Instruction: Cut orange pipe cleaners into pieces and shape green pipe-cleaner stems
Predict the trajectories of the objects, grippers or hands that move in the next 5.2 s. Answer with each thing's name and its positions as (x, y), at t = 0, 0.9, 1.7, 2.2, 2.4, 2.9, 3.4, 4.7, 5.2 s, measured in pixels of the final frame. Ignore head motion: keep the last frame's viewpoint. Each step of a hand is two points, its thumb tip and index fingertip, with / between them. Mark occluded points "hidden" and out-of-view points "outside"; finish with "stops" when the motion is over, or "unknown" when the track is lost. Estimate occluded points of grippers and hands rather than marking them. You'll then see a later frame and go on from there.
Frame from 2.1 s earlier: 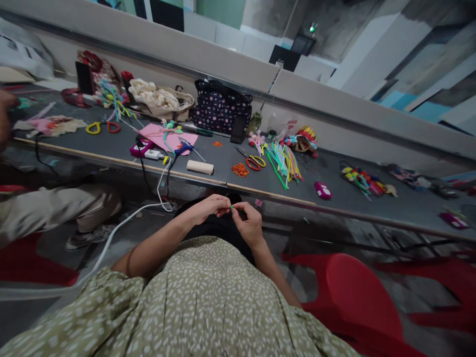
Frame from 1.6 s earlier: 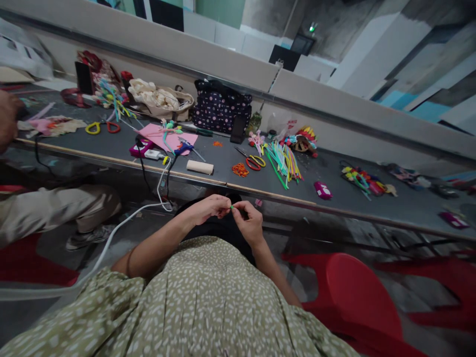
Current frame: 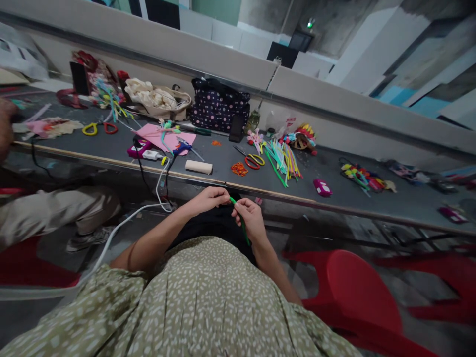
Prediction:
short folded green pipe-cleaner stem: (240, 218) (232, 216) (215, 210) (230, 193) (224, 197) (224, 196) (218, 202) (213, 207) (212, 203)
left hand: (231, 200)/(230, 204) (230, 193)/(229, 193) (231, 196)/(230, 198) (234, 195)/(231, 196) (230, 198)/(232, 196) (226, 203)/(232, 203) (229, 187)/(231, 192) (224, 193)/(224, 198) (224, 192)/(223, 196)
right hand: (236, 204)/(236, 207) (232, 194)/(231, 198) (234, 192)/(231, 192) (236, 191)/(233, 192) (238, 186)/(236, 187) (237, 178)/(236, 180) (230, 181)/(230, 183) (223, 188)/(221, 190) (224, 186)/(223, 191)

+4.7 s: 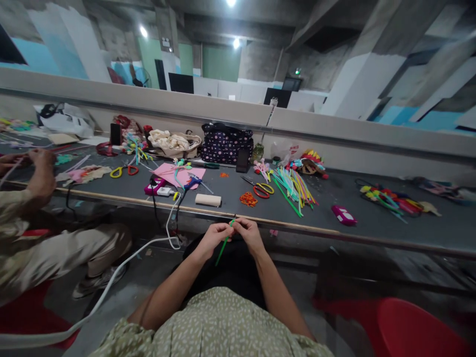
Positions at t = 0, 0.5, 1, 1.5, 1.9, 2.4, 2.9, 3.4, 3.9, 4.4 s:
short folded green pipe-cleaner stem: (224, 244) (222, 240) (226, 241) (224, 246) (244, 228) (233, 239) (213, 226) (191, 219) (188, 218) (197, 215)
left hand: (234, 229)/(234, 234) (234, 227)/(234, 231) (238, 227)/(236, 231) (240, 230)/(239, 232) (236, 242)/(238, 248) (224, 222)/(227, 229) (222, 214)/(225, 219) (194, 205)/(197, 205) (192, 206)/(194, 204) (196, 202)/(198, 201)
right hand: (233, 223)/(231, 224) (233, 221)/(233, 225) (240, 219)/(234, 221) (240, 220)/(238, 223) (257, 210)/(255, 213) (247, 214)/(246, 218) (229, 206)/(225, 205) (188, 192)/(188, 183) (188, 191)/(189, 185) (206, 189)/(204, 190)

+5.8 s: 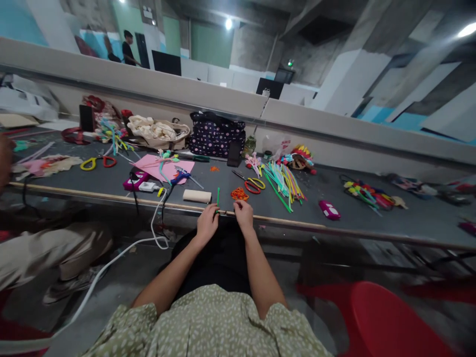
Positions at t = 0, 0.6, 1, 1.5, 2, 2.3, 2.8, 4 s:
straight green pipe cleaner: (280, 195) (280, 195) (276, 190) (274, 195) (272, 193) (271, 194) (269, 202) (269, 202)
long green pipe cleaner: hidden hidden hidden hidden hidden hidden (287, 198) (216, 206)
left hand: (218, 214)/(222, 210) (221, 210)/(222, 205) (219, 214)/(223, 212) (228, 228)/(233, 228) (229, 232)/(234, 232) (229, 232)/(234, 232) (230, 228)/(234, 228) (218, 202)/(219, 202)
right hand: (235, 203)/(234, 202) (278, 200)/(281, 197) (283, 204)/(282, 205) (278, 208)/(276, 208) (278, 208)/(275, 204) (274, 208)/(273, 209) (284, 205)/(278, 208) (233, 244)/(230, 250)

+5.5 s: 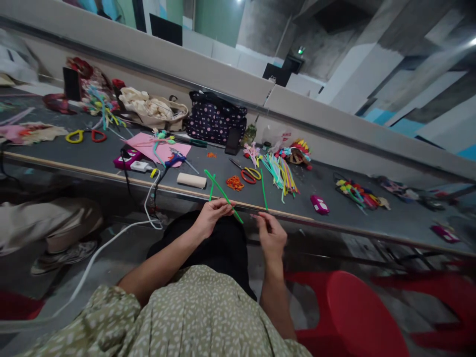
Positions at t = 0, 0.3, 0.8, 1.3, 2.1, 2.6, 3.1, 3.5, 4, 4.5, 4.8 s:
long green pipe cleaner: (224, 195) (229, 213) (225, 215) (222, 218) (223, 215) (226, 211) (224, 214) (226, 217) (228, 225) (231, 225) (232, 222)
left hand: (232, 206)/(233, 204) (234, 216)/(236, 211) (226, 204)/(230, 206) (227, 214)/(227, 217) (226, 215)/(226, 214) (227, 212)/(230, 211) (220, 207)/(223, 208) (222, 216)/(225, 219) (231, 227)/(228, 230) (234, 228)/(230, 226) (233, 225)/(231, 224)
right hand: (261, 219)/(260, 212) (238, 214)/(232, 208) (243, 202)/(235, 197) (236, 204)/(229, 199) (237, 210)/(232, 209) (226, 216)/(225, 221) (228, 220)/(223, 217) (236, 217)/(232, 215) (245, 211)/(241, 212) (246, 212)/(242, 212) (241, 208)/(239, 210)

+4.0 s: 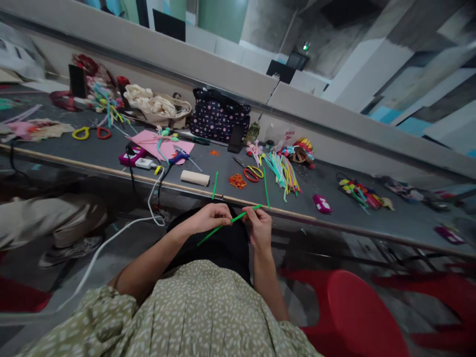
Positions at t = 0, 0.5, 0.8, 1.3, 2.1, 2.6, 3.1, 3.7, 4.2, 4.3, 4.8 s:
long green pipe cleaner: (231, 221) (234, 222) (235, 218) (233, 221) (224, 212) (225, 201) (227, 199) (230, 202) (233, 204) (234, 205) (231, 213)
left hand: (234, 223)/(231, 227) (238, 224)/(233, 223) (236, 222)/(234, 221) (235, 221)/(232, 224) (226, 212)/(223, 219) (225, 203)/(226, 200) (229, 202)/(227, 199) (231, 204)/(231, 200) (231, 208)/(233, 206) (231, 210)/(235, 208) (232, 218)/(236, 217)
right hand: (248, 208)/(244, 209) (249, 209)/(245, 209) (244, 205)/(242, 207) (248, 206)/(247, 196) (244, 213)/(241, 208) (249, 209)/(248, 206) (245, 214)/(243, 212) (237, 212)/(233, 206) (237, 209)/(236, 202) (236, 210)/(237, 202) (238, 211)/(235, 211)

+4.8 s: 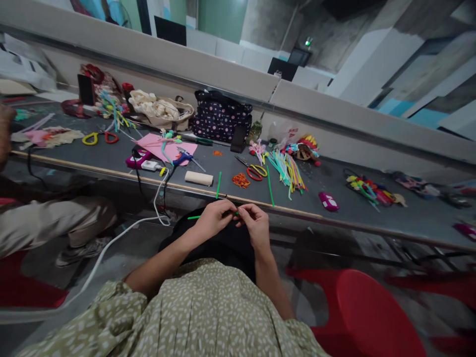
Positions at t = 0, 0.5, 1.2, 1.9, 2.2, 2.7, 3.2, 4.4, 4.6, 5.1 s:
long green pipe cleaner: (234, 211) (235, 210) (238, 217) (239, 222) (240, 216) (241, 216) stops
left hand: (235, 217)/(240, 215) (234, 209)/(234, 207) (237, 217)/(236, 216) (238, 225)/(243, 218) (239, 220)/(242, 214) (242, 221)/(239, 215) (243, 223)/(239, 218) (247, 211)/(249, 224) (246, 214)/(247, 223) (246, 216)/(246, 226)
right hand: (241, 209)/(239, 209) (234, 223)/(237, 214) (242, 216)/(238, 211) (250, 207)/(250, 211) (258, 203)/(257, 204) (245, 210)/(244, 216) (245, 210)/(244, 218) (252, 206)/(249, 212) stops

